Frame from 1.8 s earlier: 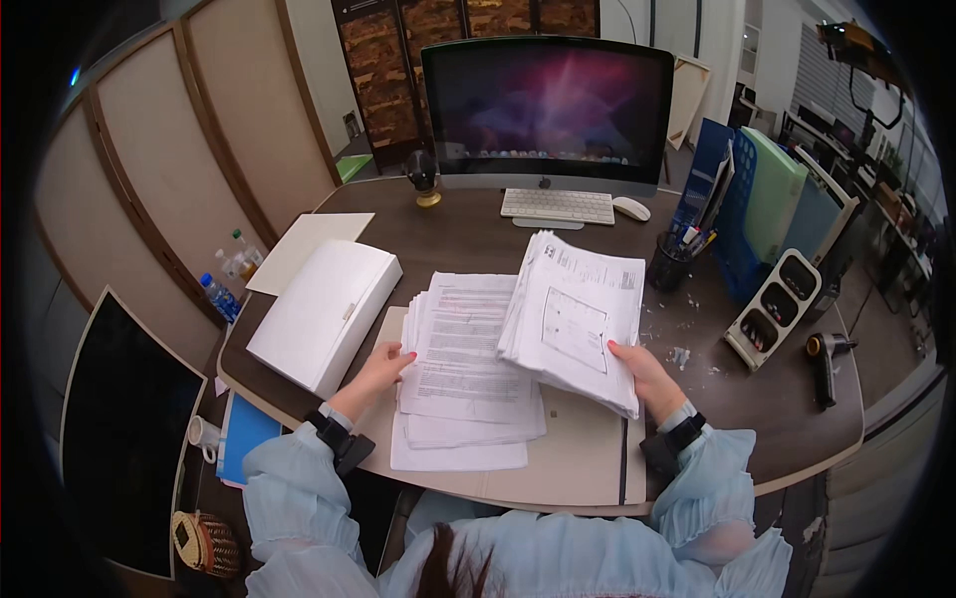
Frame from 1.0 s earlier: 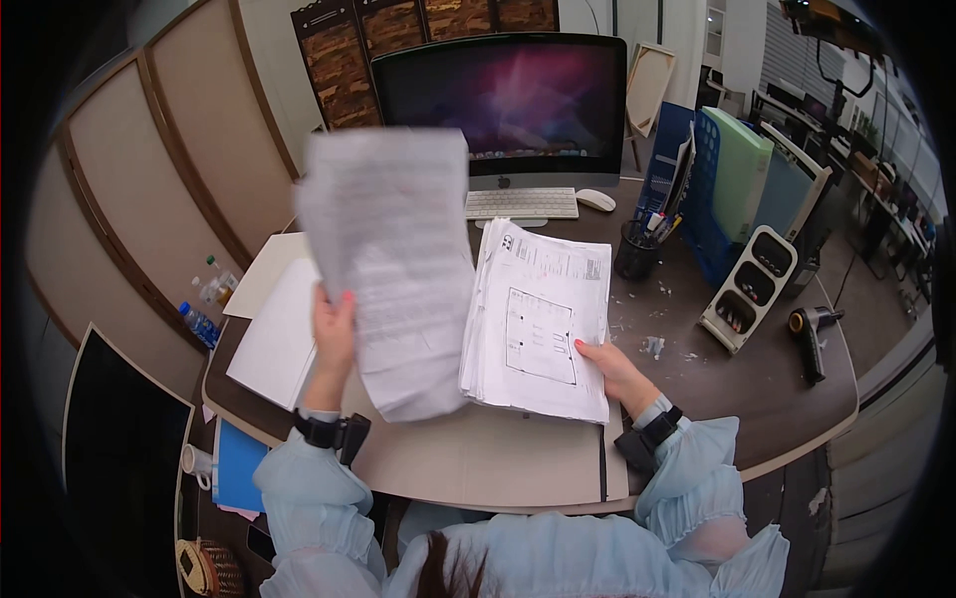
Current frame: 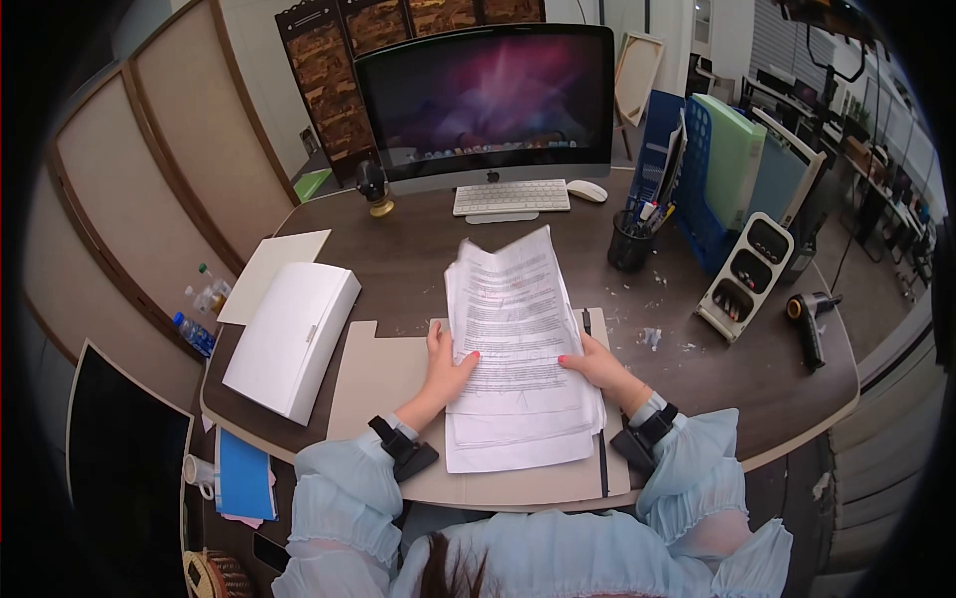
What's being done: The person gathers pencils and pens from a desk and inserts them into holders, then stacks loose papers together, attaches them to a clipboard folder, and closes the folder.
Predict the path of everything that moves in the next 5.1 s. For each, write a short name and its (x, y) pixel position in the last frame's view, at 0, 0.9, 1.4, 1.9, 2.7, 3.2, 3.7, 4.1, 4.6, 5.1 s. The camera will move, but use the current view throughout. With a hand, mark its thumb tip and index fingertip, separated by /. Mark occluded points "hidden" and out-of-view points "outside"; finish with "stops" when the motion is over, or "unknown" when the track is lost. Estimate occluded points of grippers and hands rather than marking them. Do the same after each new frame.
stack of printed text pages: (517, 347) (519, 297) (528, 294) (530, 290) (530, 296) (534, 310) (537, 407) (540, 409) (543, 416) (544, 419)
left hand: (469, 352)/(450, 323) (463, 311)/(451, 280) (476, 304)/(457, 270) (480, 312)/(468, 285) (481, 311)/(478, 298) (474, 322)/(480, 317) (487, 417)/(493, 401) (475, 365)/(467, 347) (539, 321)/(536, 313) (539, 328)/(533, 318)
right hand: (561, 356)/(555, 339) (576, 307)/(581, 283) (590, 286)/(598, 257) (582, 292)/(592, 264) (578, 302)/(578, 282) (590, 300)/(584, 287) (585, 383)/(576, 376) (596, 382)/(593, 375) (598, 392)/(595, 383) (597, 391)/(594, 384)

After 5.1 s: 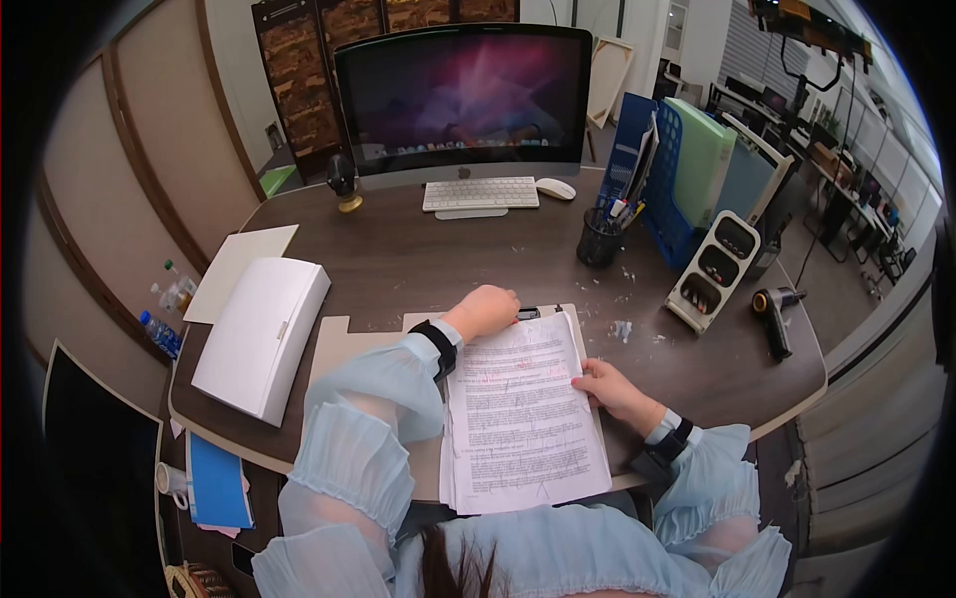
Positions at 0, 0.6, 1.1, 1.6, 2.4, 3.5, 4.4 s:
left hand: (513, 321)/(506, 312) (505, 310)/(507, 311) (504, 311)/(505, 311) (503, 310)/(505, 309) (509, 317)/(506, 314) (460, 353)/(479, 337) (465, 349)/(481, 334)
right hand: (572, 382)/(569, 376) (572, 372)/(567, 365) (569, 347)/(564, 354) (547, 331)/(550, 307) (513, 358)/(520, 329) (520, 321)/(520, 316) (523, 313)/(524, 309)

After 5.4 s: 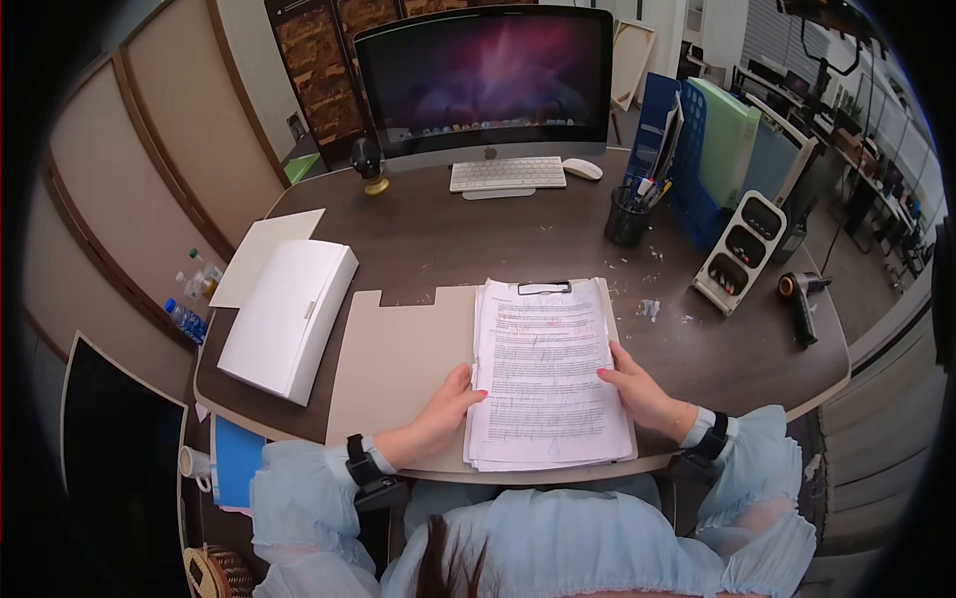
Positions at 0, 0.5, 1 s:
left hand: (483, 393)/(474, 365) (435, 390)/(413, 361) (306, 371)/(327, 371)
right hand: (601, 372)/(606, 344) (623, 365)/(632, 340) (652, 368)/(648, 352)

